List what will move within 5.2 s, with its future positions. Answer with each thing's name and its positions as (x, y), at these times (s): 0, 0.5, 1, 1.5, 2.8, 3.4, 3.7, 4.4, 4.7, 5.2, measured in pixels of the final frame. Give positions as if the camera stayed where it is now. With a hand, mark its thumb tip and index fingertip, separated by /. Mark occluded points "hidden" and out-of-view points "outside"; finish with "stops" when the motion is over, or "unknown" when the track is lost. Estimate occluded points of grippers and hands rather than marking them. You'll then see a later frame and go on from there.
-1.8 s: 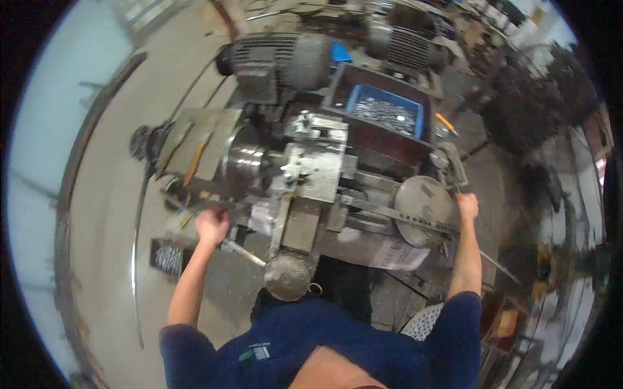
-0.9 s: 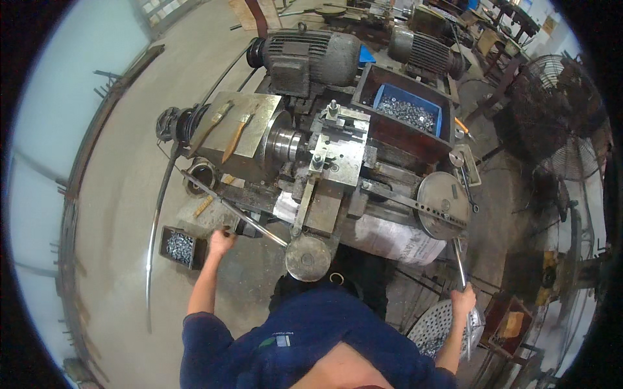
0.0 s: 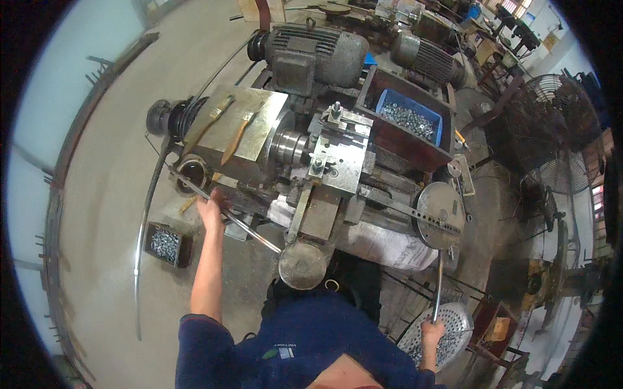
steel carriage feed lever on a large disc: (437, 303) (430, 304) (429, 302) (477, 282) stops
long curved steel collet lever: (144, 222) (144, 222) (144, 222) (144, 222) (144, 222) (144, 222) (147, 220) (136, 220) (143, 237) (166, 235)
left hand: (214, 189)/(214, 191) (215, 196)/(211, 193) (212, 194)/(210, 193) (222, 192)/(220, 190) (237, 224)/(229, 219) (126, 219)/(120, 213) (148, 246)/(143, 247) (130, 241)/(127, 237) (151, 255)/(147, 255) (175, 257)/(165, 248)
right hand: (427, 321)/(430, 320) (417, 326)/(417, 324) (415, 323)/(413, 323) (472, 281)/(483, 275) (439, 266)/(443, 245) outside (356, 247)/(334, 215) (305, 160)/(309, 154) (302, 159)/(308, 153) (315, 159)/(316, 155)

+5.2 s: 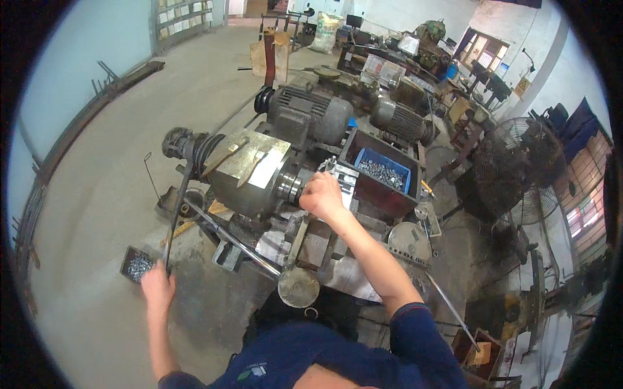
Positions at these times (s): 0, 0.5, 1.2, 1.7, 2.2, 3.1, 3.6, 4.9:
small shiny hex nut: (303, 194) (306, 250) (315, 268) (317, 265) (321, 265) (323, 266) (325, 270) (330, 267)
left hand: (170, 272)/(161, 263) (305, 251)/(304, 259) (305, 261)/(316, 277) (307, 259)/(317, 277) (311, 258)/(323, 274) (313, 262)/(323, 280) (319, 265)/(321, 287) (319, 263)/(327, 280)
right hand: (308, 198)/(309, 195) (309, 271)/(310, 263) (323, 293)/(315, 276) (327, 289)/(316, 278) (328, 292)/(318, 274) (343, 299)/(323, 273) (337, 300)/(325, 278) (346, 300)/(330, 274)

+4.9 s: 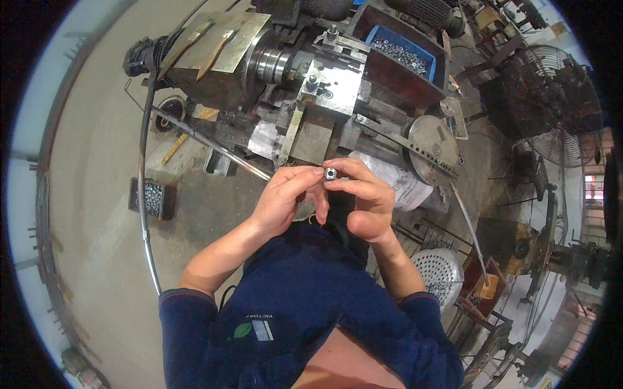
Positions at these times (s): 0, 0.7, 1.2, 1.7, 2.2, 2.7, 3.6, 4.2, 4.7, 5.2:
small shiny hex nut: (331, 174) (336, 167) (424, 64) hidden hidden hidden hidden hidden hidden hidden
small shiny hex nut: hidden hidden hidden hidden hidden hidden hidden (432, 258) (332, 181) (331, 182)
left hand: (316, 167)/(328, 191) (332, 164)/(334, 177) (248, 144)/(253, 163) (339, 180)/(344, 156) (332, 147)/(351, 137) (263, 135)/(273, 126) (280, 156)/(286, 150) (280, 149)/(284, 146) (323, 183)/(330, 172) (328, 184)/(335, 173)
right hand: (352, 225)/(331, 183) (345, 208)/(331, 176) (414, 93)/(413, 78) (339, 196)/(326, 156) (364, 194)/(367, 170) (423, 284)/(428, 285) (418, 278)/(421, 279) (423, 258)/(427, 258) (334, 228)/(334, 208) (338, 227)/(332, 200)

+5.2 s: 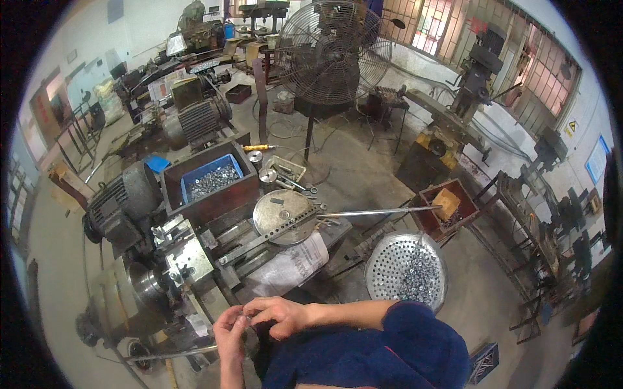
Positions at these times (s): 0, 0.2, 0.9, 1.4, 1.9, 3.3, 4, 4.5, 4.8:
small shiny hex nut: (243, 316) (243, 315) (245, 317) (243, 315) (240, 314) (215, 319) (167, 280) stops
left hand: (244, 318)/(242, 307) (242, 318)/(239, 308) (245, 322)/(237, 306) (241, 320)/(231, 302) (238, 318)/(232, 301) (219, 331)/(204, 314) outside outside outside
right hand: (276, 333)/(253, 325) (274, 332)/(251, 324) (276, 333)/(255, 325) (274, 333)/(251, 325) (268, 327)/(250, 320) (239, 322)/(223, 319) (183, 280)/(180, 278) (179, 280)/(174, 278) (174, 279)/(173, 276)

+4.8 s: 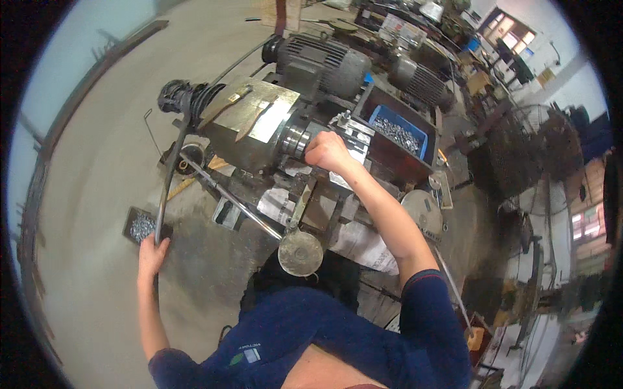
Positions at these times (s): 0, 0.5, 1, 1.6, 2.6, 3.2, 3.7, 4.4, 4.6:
steel carriage feed lever on a large disc: (453, 287) (453, 287) (453, 287) (453, 287) (426, 301) (409, 301) (408, 300) (445, 297) (444, 298)
long curved steel collet lever: (161, 216) (160, 231) (123, 194) (133, 205) stops
steel lathe tool slide block: (352, 148) (352, 148) (352, 148) (352, 148) (338, 155) (334, 154) (337, 153) (344, 158) (328, 159)
left hand: (166, 242)/(159, 237) (156, 269)/(153, 265) (105, 226)/(105, 222) (216, 221)/(216, 211) (214, 172)/(211, 172) (211, 171)/(208, 171) (209, 171)/(205, 170) (203, 173)/(207, 177) (219, 209)/(211, 207)
right hand: (312, 158)/(311, 154) (317, 157)/(320, 154) (319, 158)/(319, 155) (422, 249)/(422, 238) (417, 317)/(421, 315) (395, 319)/(396, 318) (396, 318)/(396, 314) (441, 298)/(446, 294) (441, 297)/(445, 293)

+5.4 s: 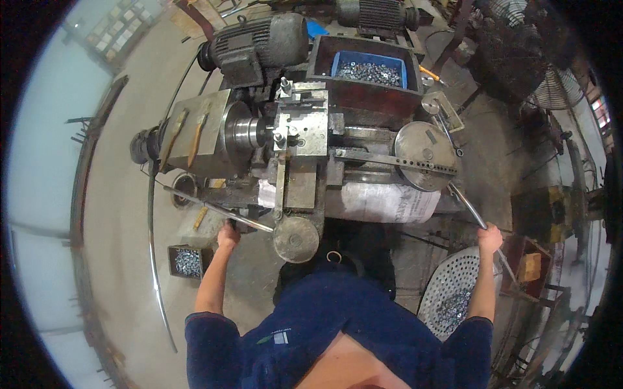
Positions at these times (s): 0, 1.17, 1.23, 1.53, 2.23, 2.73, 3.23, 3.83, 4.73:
steel carriage feed lever on a large disc: (487, 230) (487, 224) (488, 222) (497, 201) (511, 205) (503, 190) (498, 205) (500, 214) (500, 214)
steel lathe tool slide block: (303, 127) (298, 130) (296, 131) (291, 140) (273, 184) (304, 152) (324, 118) (302, 121) (302, 121)
left hand: (238, 227)/(230, 223) (230, 237)/(231, 229) (225, 234)/(225, 227) (215, 201)/(214, 197) (220, 205)/(222, 202) (223, 199)/(224, 196) (250, 184)/(248, 176) (298, 146)/(283, 148) (287, 142)/(279, 132)
right hand: (482, 230)/(485, 227) (484, 227)/(487, 223) (485, 224)/(490, 218) (496, 204)/(499, 194) (507, 196)/(512, 188) (499, 190)/(503, 183) (488, 200)/(491, 187) (321, 151)/(306, 138) (387, 134)/(380, 116)

